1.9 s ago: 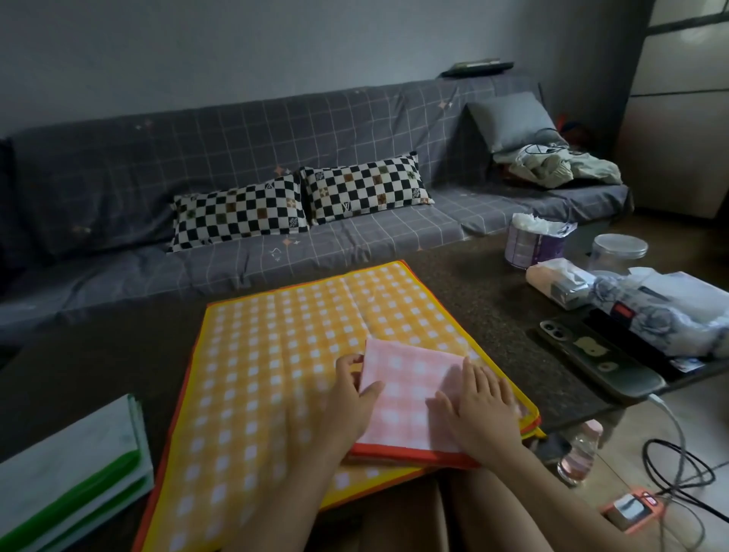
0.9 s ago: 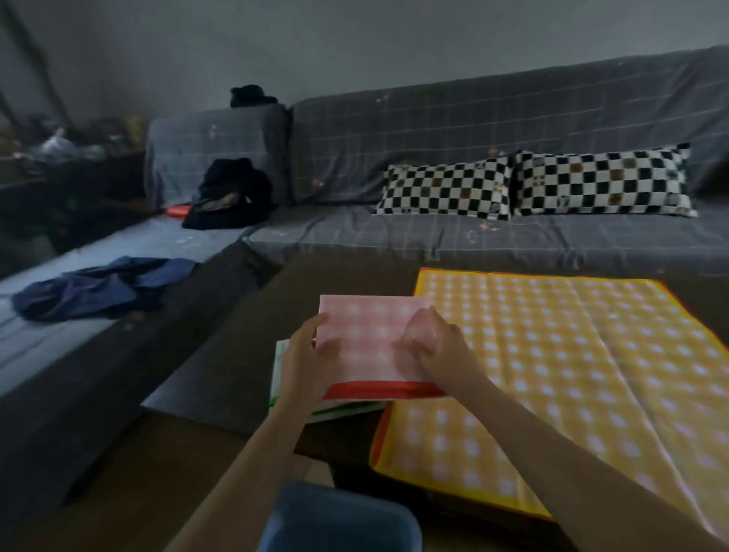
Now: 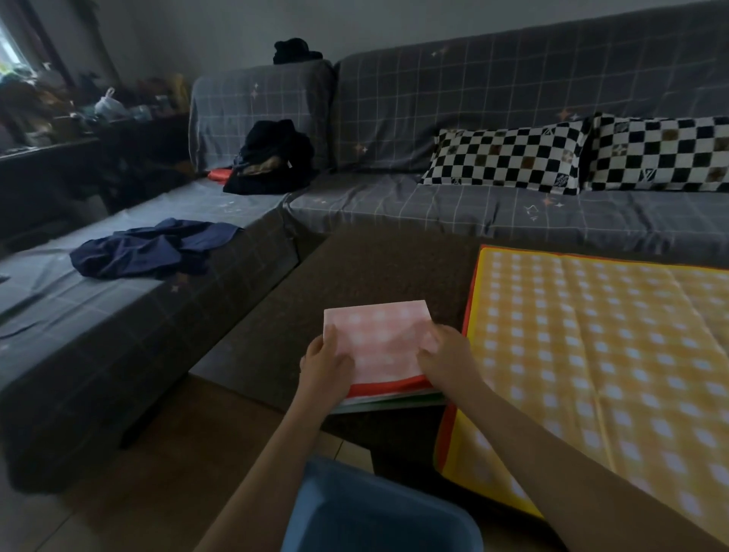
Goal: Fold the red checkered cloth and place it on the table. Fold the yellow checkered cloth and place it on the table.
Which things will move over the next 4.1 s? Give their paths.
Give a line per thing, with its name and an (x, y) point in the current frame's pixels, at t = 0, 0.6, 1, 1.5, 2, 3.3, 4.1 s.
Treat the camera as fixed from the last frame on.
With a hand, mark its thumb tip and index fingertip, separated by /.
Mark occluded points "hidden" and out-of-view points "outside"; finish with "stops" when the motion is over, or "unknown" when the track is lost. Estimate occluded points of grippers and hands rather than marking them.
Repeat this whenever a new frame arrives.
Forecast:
red-edged pink checkered cloth: (380, 346) (379, 351) (382, 344) (359, 344) stops
yellow checkered cloth: (609, 364) (609, 364) (609, 364) (609, 364) (651, 381) (643, 387) (648, 380)
left hand: (348, 352)/(331, 319) (349, 367)/(336, 340) (382, 356)/(376, 324) outside/(670, 524) outside/(693, 551) (629, 342)/(617, 349) (658, 397)/(648, 358)
right hand: (422, 349)/(417, 332) (418, 356)/(422, 328) (433, 358)/(436, 325) (681, 546)/(656, 509) outside (707, 368)/(710, 365) (695, 406)/(659, 367)

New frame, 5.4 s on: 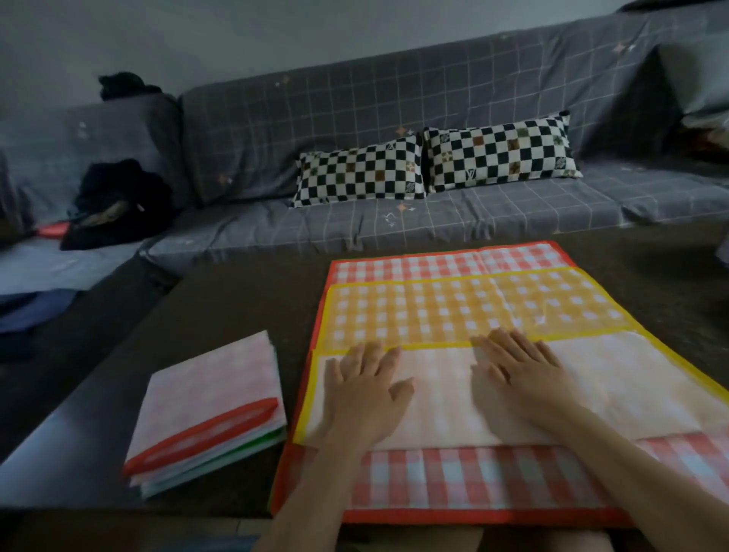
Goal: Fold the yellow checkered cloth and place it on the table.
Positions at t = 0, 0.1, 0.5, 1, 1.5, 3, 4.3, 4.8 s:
yellow checkered cloth: (467, 351) (470, 350) (477, 348) (472, 350) (463, 352) (502, 398) (491, 408) (481, 407)
left hand: (409, 374)/(395, 340) (395, 375)/(379, 342) (396, 373)/(379, 343) (443, 303)/(441, 294) (431, 279)/(427, 271) (457, 430)/(461, 443) (492, 372)/(489, 340) (493, 370)/(489, 337)
right hand: (493, 365)/(477, 328) (494, 366)/(478, 329) (487, 360)/(480, 329) (485, 301)/(479, 282) (485, 277)/(484, 266) (564, 426)/(564, 426) (541, 405)/(544, 406) (526, 359)/(528, 330)

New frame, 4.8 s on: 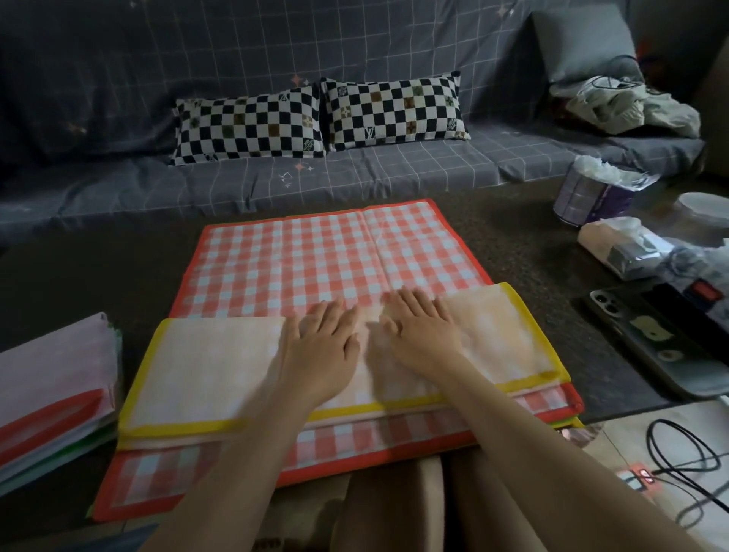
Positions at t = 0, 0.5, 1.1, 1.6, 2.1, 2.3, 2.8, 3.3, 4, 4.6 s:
yellow checkered cloth: (347, 364) (341, 366) (358, 358) (373, 358) (371, 356) (367, 361) (359, 357) (402, 356) (429, 349) (428, 351)
left hand: (355, 328)/(355, 296) (354, 327)/(354, 293) (345, 329)/(342, 298) (238, 343)/(231, 311) (237, 348)/(232, 315) (236, 355)/(219, 323) (178, 326)/(171, 318) (261, 242)/(255, 246) (404, 307)/(387, 311) (374, 326)/(378, 314)
right hand: (387, 314)/(393, 285) (445, 303)/(462, 278) (364, 321)/(365, 294) (359, 324)/(366, 294) (285, 376)/(280, 337) (263, 408)/(279, 335) (265, 421)/(275, 341) (308, 394)/(315, 331) (402, 372)/(419, 326) (401, 364)/(394, 351)

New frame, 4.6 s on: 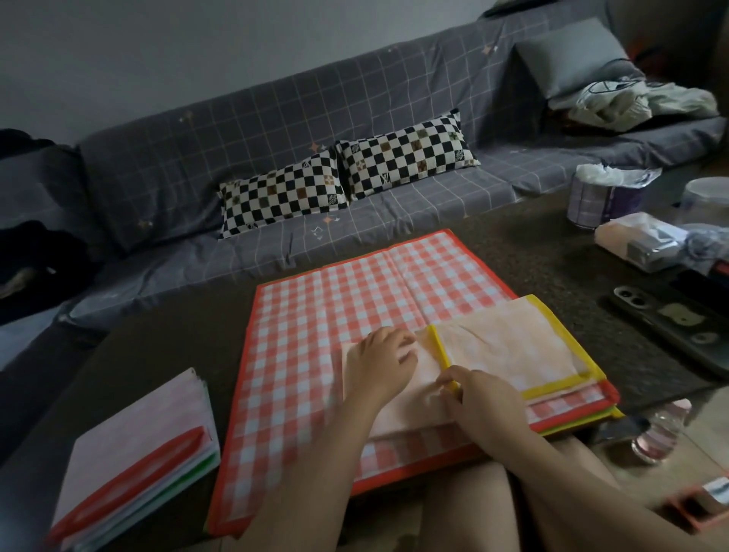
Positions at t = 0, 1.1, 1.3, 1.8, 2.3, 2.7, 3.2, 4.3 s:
yellow checkered cloth: (465, 364) (453, 346) (453, 346) (454, 345) (458, 345) (458, 346) (455, 341) (476, 389)
left hand: (412, 348)/(415, 337) (443, 362)/(433, 329) (440, 363)/(417, 329) (444, 329)/(421, 334) (419, 315)/(408, 318) (413, 310)/(405, 318) (388, 302)/(407, 321) (452, 357)/(447, 335)
right hand: (440, 377)/(433, 367) (450, 360)/(464, 332) (457, 363)/(483, 328) (455, 358)/(470, 319) (485, 322)/(500, 318) (502, 326)/(496, 333) (514, 306)/(500, 317) (492, 349)/(481, 335)

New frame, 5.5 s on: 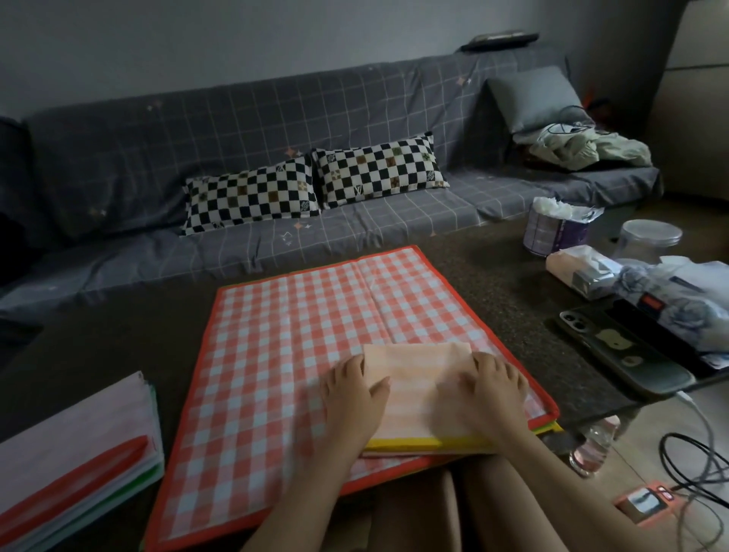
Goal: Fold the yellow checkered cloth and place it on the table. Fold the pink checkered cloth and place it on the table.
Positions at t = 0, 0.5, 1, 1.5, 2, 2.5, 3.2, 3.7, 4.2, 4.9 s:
yellow checkered cloth: (424, 396) (328, 376) (104, 397) (52, 429) (78, 450) (80, 449) (67, 447) (59, 455) stops
left hand: (386, 371)/(362, 348) (278, 361)/(256, 336) (24, 405)/(22, 395) outside outside (2, 484)/outside (34, 456)/(43, 431) (183, 436)/(202, 423) (339, 487)/(339, 464) (334, 475)/(340, 472)
right hand: (460, 370)/(472, 350) (366, 351)/(379, 315) (156, 356)/(173, 327) (108, 392)/(112, 358) (123, 425)/(133, 393) (140, 422)/(142, 395) (121, 421)/(130, 389) (238, 417)/(233, 394) (367, 471)/(359, 452) (373, 466)/(366, 459)

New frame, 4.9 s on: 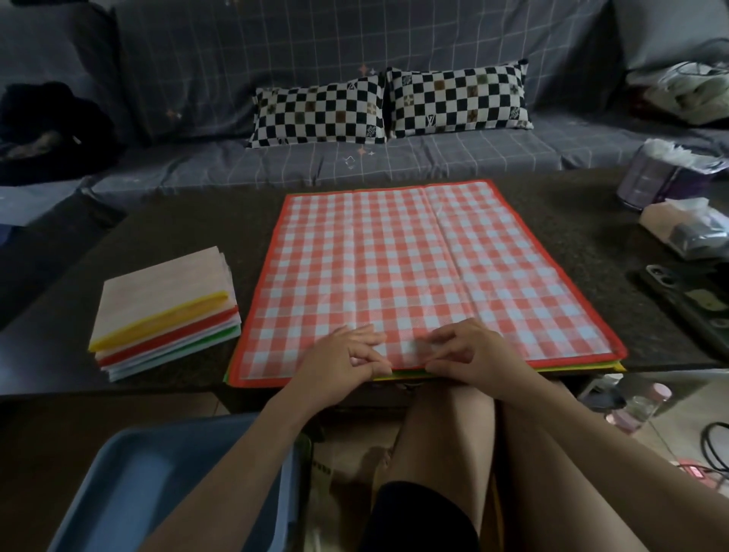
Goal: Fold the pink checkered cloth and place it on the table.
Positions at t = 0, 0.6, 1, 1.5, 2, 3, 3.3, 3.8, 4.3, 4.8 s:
red and white checkered cloth: (404, 273) (411, 283) (417, 281) (411, 297) (409, 296) (400, 294) (405, 288) (424, 286) (415, 288) (406, 303)
left hand: (390, 361)/(394, 361) (415, 304)/(412, 311) (384, 232)/(379, 239) (373, 264)/(373, 264) (402, 288)/(391, 268) (402, 288)/(392, 260) (403, 288)/(392, 262) (322, 300)/(317, 272) (350, 284)/(349, 266) (380, 224)/(378, 216)
right hand: (427, 361)/(419, 356) (451, 303)/(459, 309) (427, 231)/(433, 234) (417, 260)/(420, 263) (415, 261)/(418, 257) (486, 273)/(489, 248) (410, 274)/(411, 257) (424, 283)/(413, 257) (413, 283)/(412, 258) (412, 278)/(410, 254)

